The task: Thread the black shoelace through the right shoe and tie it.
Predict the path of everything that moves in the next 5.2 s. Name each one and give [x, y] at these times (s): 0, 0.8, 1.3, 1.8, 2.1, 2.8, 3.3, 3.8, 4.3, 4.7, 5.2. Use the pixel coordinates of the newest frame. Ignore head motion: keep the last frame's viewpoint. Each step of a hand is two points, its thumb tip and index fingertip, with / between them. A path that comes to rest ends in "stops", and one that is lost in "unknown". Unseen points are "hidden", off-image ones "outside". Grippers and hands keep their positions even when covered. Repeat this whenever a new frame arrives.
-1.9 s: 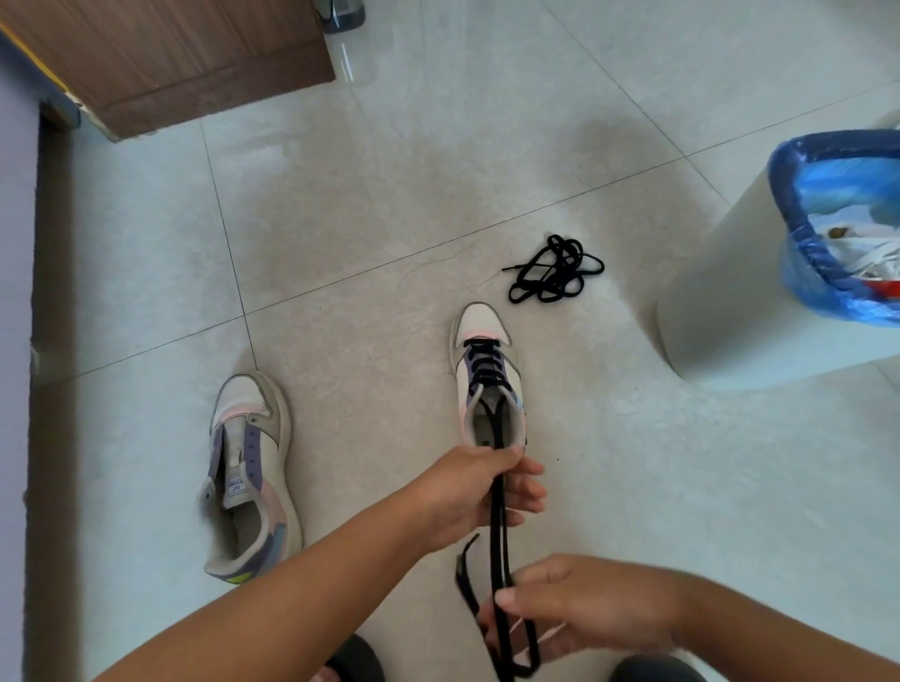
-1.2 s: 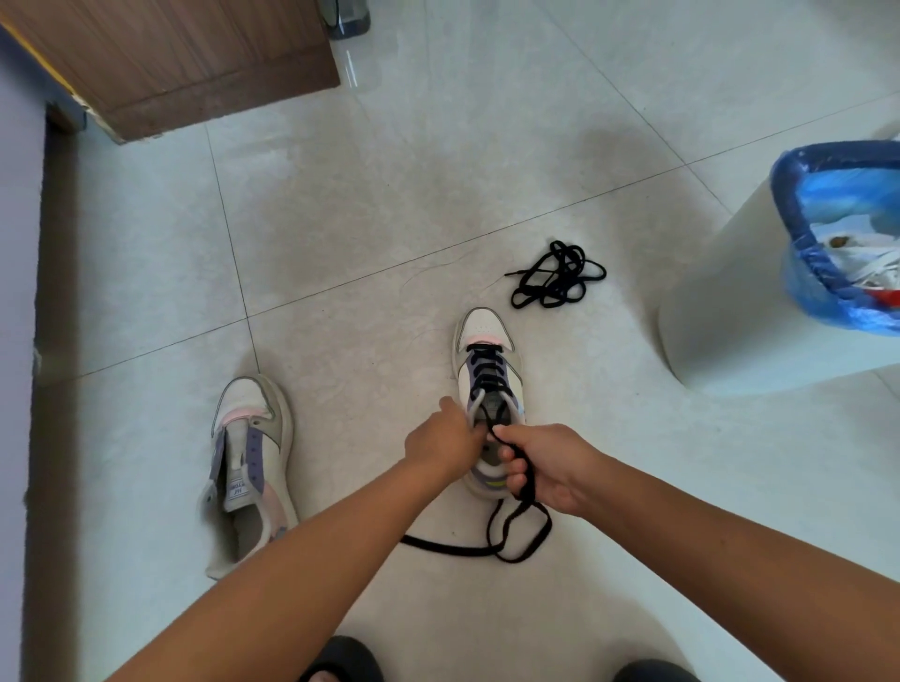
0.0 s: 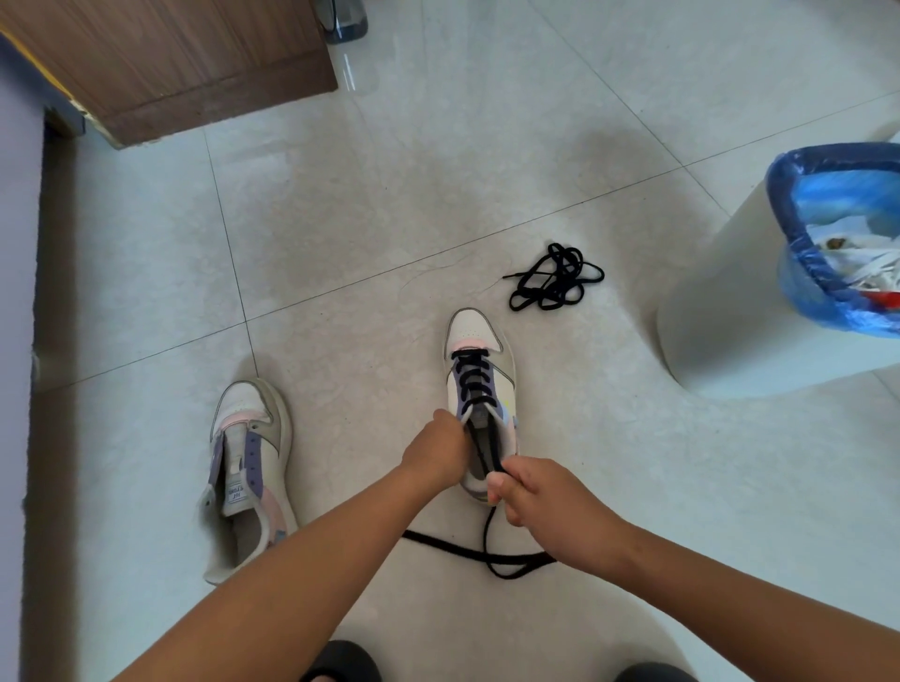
white and purple sneaker: [481, 398] [480, 422] [466, 428] [503, 440] stops
black shoelace: [491, 447] [483, 382] [491, 372] [478, 349] [483, 358] [492, 409] [500, 410] [503, 410] [501, 396] stops
left hand: [456, 431]/[446, 433] [450, 321]/[466, 333] [509, 303]/[530, 322] [483, 314]/[499, 351] [443, 358]/[425, 385] [483, 388]/[505, 379] [399, 388]/[390, 374] [505, 397]/[508, 411] [328, 276]/[330, 287] [489, 375]/[491, 419] [501, 376]/[509, 401]
right hand: [491, 475]/[496, 511] [513, 372]/[536, 399] [457, 413]/[456, 390] [460, 369]/[450, 384] [494, 350]/[480, 353] [504, 391]/[506, 385] [518, 399]/[518, 398] [512, 408]/[523, 407] [527, 405]/[525, 417] [514, 404]/[510, 407] [513, 399]/[504, 396]

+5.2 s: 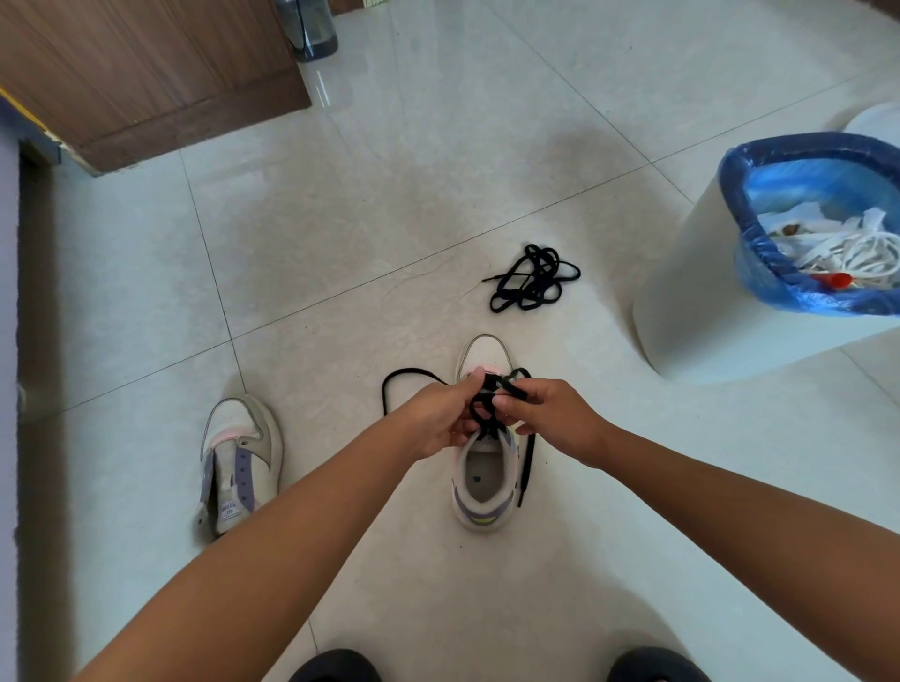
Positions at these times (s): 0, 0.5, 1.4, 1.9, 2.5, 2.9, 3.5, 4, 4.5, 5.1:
black shoelace: [487, 401] [486, 401] [483, 392] [487, 409] [483, 409] [478, 424] [485, 418] [492, 419] [490, 415] [484, 412]
left hand: [483, 377]/[492, 401] [461, 393]/[457, 371] [485, 393]/[483, 399] [456, 405]/[467, 410] [471, 407]/[467, 425] [439, 470]/[414, 521] [486, 422]/[495, 423] [490, 423]/[491, 422] [472, 397]/[477, 395] [418, 378]/[423, 372]
right hand: [495, 398]/[486, 396] [518, 383]/[505, 390] [491, 409]/[483, 414] [510, 400]/[513, 408] [484, 410]/[484, 428] [496, 447]/[496, 426] [493, 416]/[499, 405] [503, 414]/[505, 410] [503, 417]/[502, 408] [515, 429]/[518, 415]

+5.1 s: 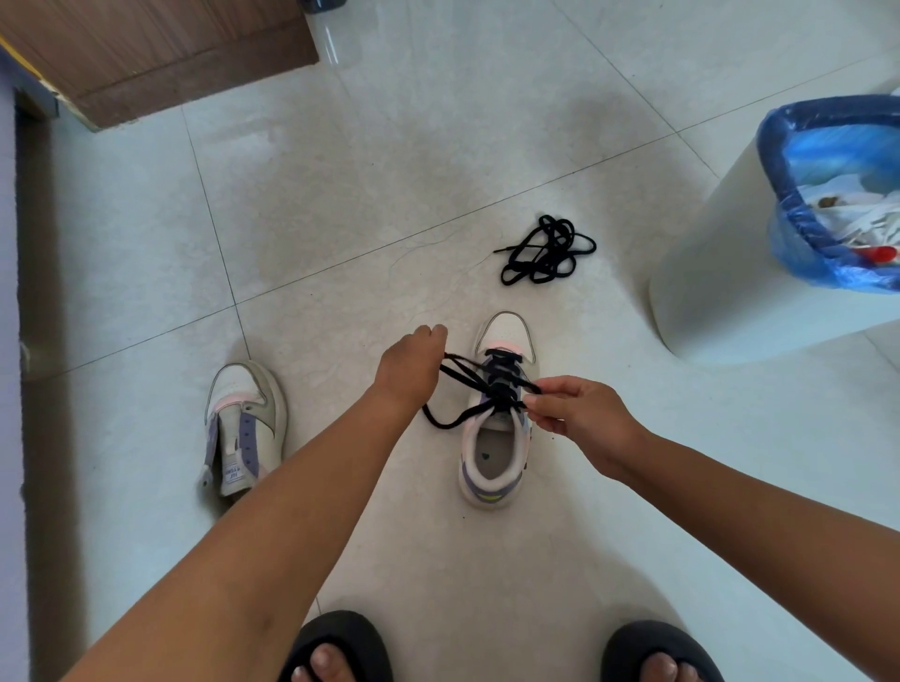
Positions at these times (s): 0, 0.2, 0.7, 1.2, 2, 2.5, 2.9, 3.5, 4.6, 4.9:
black shoelace: [492, 385] [488, 380] [486, 376] [492, 376] [507, 370] [500, 387] [500, 401] [504, 391] [494, 383] [494, 382]
left hand: [425, 349]/[431, 343] [417, 327]/[419, 322] [383, 360]/[405, 338] [389, 333]/[409, 315] [540, 272]/[532, 283] [486, 348]/[468, 369] [493, 404]/[494, 410] [501, 371]/[518, 364] [422, 343]/[429, 329] [412, 342]/[412, 345]
right hand: [524, 402]/[528, 389] [525, 409]/[527, 398] [552, 372]/[547, 394] [552, 378]/[552, 400] [480, 389]/[493, 393] [504, 349]/[490, 390] [513, 408]/[509, 392] [517, 385]/[526, 377] [589, 405]/[595, 438] [598, 416]/[605, 448]

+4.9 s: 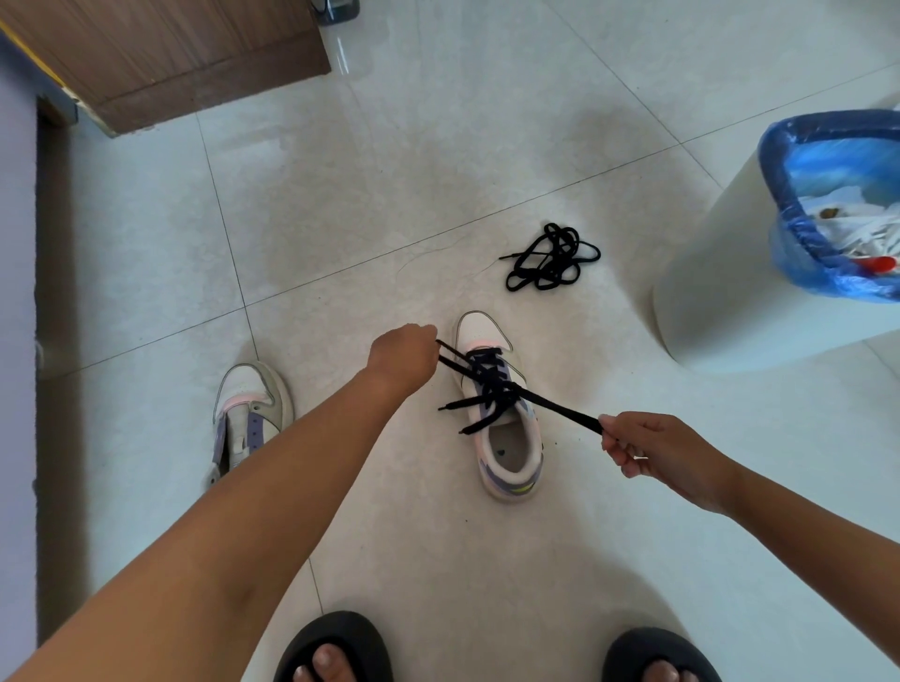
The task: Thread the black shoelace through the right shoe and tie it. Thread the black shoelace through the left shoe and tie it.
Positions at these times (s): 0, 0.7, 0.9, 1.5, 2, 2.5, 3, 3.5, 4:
white and purple sneaker: [498, 406] [498, 406] [500, 398] [454, 319] stops
white and purple sneaker: [252, 439] [252, 439] [252, 439] [318, 410] [353, 422] [356, 437] stops
black shoelace: [498, 387] [447, 292] stops
black shoelace: [550, 257] [550, 257] [550, 257] [550, 257] [552, 272] [579, 325] [385, 252] [157, 269] [144, 209]
left hand: [418, 345]/[418, 349] [363, 344]/[361, 352] [243, 428]/[224, 419] [316, 455]/[301, 413] [347, 457]/[324, 416] [435, 316]/[429, 278] [342, 189]/[345, 225] outside/[118, 139] outside
right hand: [601, 421]/[607, 452] [604, 388]/[605, 362] [501, 420]/[508, 363] [488, 298]/[487, 270] [552, 307]/[549, 296] [524, 289]/[529, 301] [331, 177]/[364, 207] [8, 67]/[52, 100] outside/[201, 27]

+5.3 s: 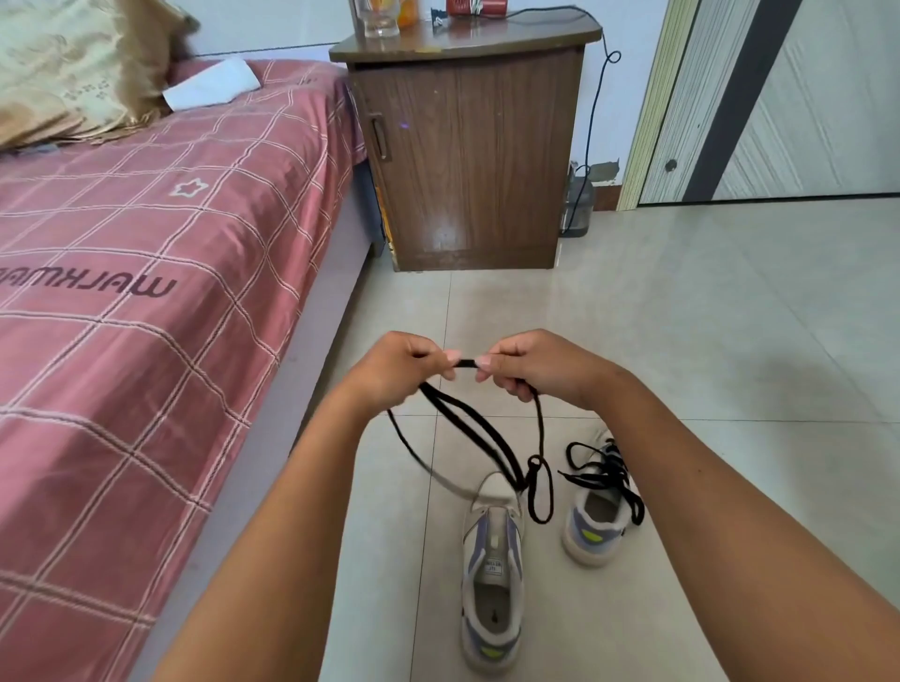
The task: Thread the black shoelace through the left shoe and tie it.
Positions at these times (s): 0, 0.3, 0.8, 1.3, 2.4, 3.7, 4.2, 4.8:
black shoelace: [485, 429] [455, 386] [434, 407] [447, 379] [455, 347] [449, 389] [445, 381] [472, 434]
left hand: [460, 349]/[454, 379] [347, 315]/[354, 341] [414, 345]/[408, 367] [483, 343]/[486, 356] [453, 287]/[454, 313] [452, 318]/[469, 315] [422, 342]/[419, 337] [460, 349]/[468, 362]
right hand: [477, 360]/[477, 381] [520, 420]/[523, 438] [498, 376]/[494, 386] [484, 279]/[474, 284] [474, 305]/[461, 305] [485, 347]/[481, 341] [507, 342]/[518, 368] [518, 366]/[516, 387]

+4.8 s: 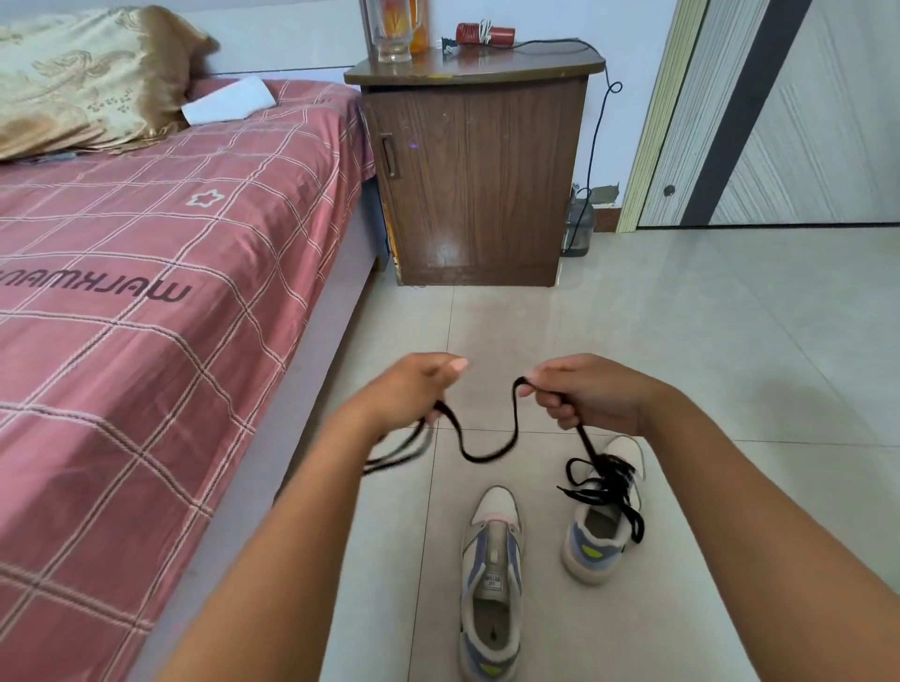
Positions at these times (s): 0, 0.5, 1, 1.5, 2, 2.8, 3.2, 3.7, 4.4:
white and purple sneaker: [491, 581] [491, 581] [491, 581] [491, 581] [491, 581] [491, 581] [500, 643] [503, 656] [503, 656]
black shoelace: [478, 443] [433, 391] [416, 406] [477, 434] [461, 488] [479, 428] [485, 446] [483, 457] [482, 454]
left hand: [467, 360]/[474, 373] [381, 317]/[377, 356] [371, 339]/[371, 374] [415, 400]/[383, 375] [467, 436]/[451, 428] [440, 515]/[447, 532] [483, 583]/[490, 597] [457, 589]/[455, 590] [459, 587]/[454, 583]
right hand: [523, 378]/[521, 399] [525, 394]/[520, 408] [562, 411]/[566, 431] [542, 408]/[539, 421] [462, 424]/[471, 430] [510, 383]/[511, 395] [524, 563]/[510, 571] [520, 564]/[513, 570] [510, 584]/[513, 574]

